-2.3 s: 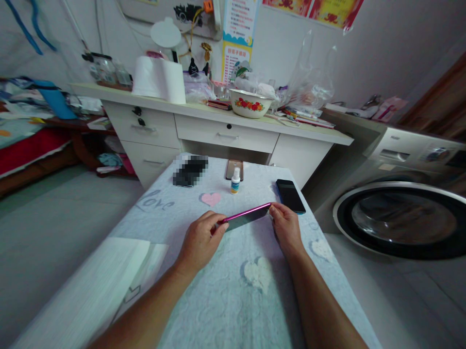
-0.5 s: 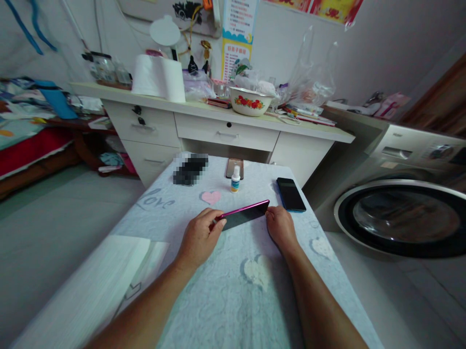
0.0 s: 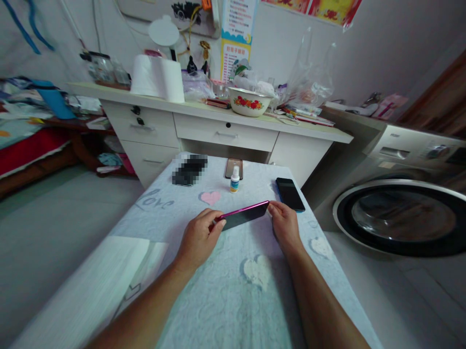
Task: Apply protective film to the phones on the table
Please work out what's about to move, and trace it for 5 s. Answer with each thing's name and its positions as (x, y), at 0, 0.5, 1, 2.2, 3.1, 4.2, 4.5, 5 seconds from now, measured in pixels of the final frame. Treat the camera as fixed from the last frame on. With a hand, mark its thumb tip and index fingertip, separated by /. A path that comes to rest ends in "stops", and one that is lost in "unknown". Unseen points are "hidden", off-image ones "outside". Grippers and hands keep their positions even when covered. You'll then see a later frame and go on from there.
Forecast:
left hand: (223, 221)/(226, 220) (224, 221)/(226, 220) (224, 221)/(227, 220) (228, 231)/(230, 226) (229, 225)/(233, 220) stops
right hand: (270, 205)/(266, 203) (268, 207)/(263, 205) (268, 208)/(264, 205) (267, 212)/(261, 200) (253, 226)/(244, 209) (256, 224)/(248, 209) (254, 226)/(245, 210) (250, 229)/(239, 214)

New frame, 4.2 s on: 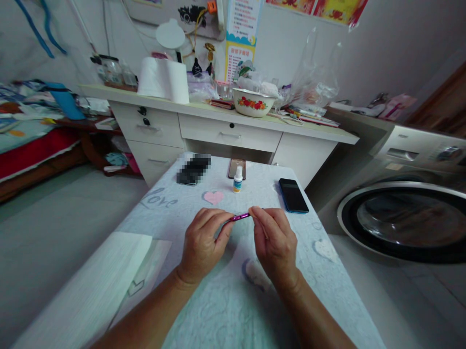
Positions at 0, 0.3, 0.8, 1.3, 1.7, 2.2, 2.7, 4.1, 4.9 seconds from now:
right hand: (259, 224)/(251, 208) (257, 225)/(249, 209) (253, 229)/(243, 213) (262, 220)/(255, 207) (253, 227)/(243, 212) (259, 221)/(251, 207) (263, 217)/(256, 206) stops

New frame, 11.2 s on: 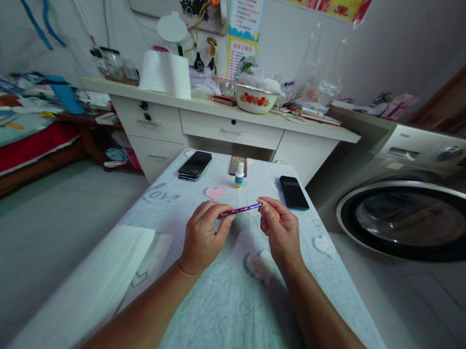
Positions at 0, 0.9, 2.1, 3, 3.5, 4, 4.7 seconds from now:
magenta-purple smartphone: (242, 209) (242, 209) (246, 211) (245, 209) (242, 209) (246, 210) (251, 211)
left hand: (230, 215)/(232, 213) (230, 215)/(232, 213) (234, 219)/(237, 216) (232, 217)/(235, 214) (230, 216)/(233, 212) (237, 218)/(239, 214) (234, 225)/(237, 224)

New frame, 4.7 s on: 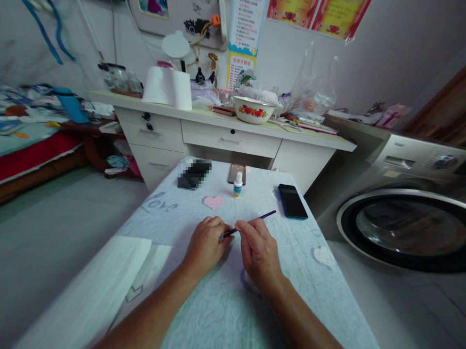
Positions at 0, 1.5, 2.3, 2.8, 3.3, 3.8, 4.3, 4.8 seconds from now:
magenta-purple smartphone: (248, 222) (246, 224) (249, 219) (243, 223) (243, 220) (238, 222) (247, 218) (240, 223)
left hand: (231, 236)/(234, 235) (232, 232)/(235, 230) (227, 234)/(228, 235) (229, 232)/(230, 233) (223, 225)/(224, 225) stops
right hand: (246, 236)/(235, 224) (262, 217)/(257, 212) (236, 235)/(227, 231) (256, 221)/(249, 215) (269, 215)/(262, 210) (247, 224)/(239, 217) (235, 231)/(226, 223) (255, 222)/(247, 215)

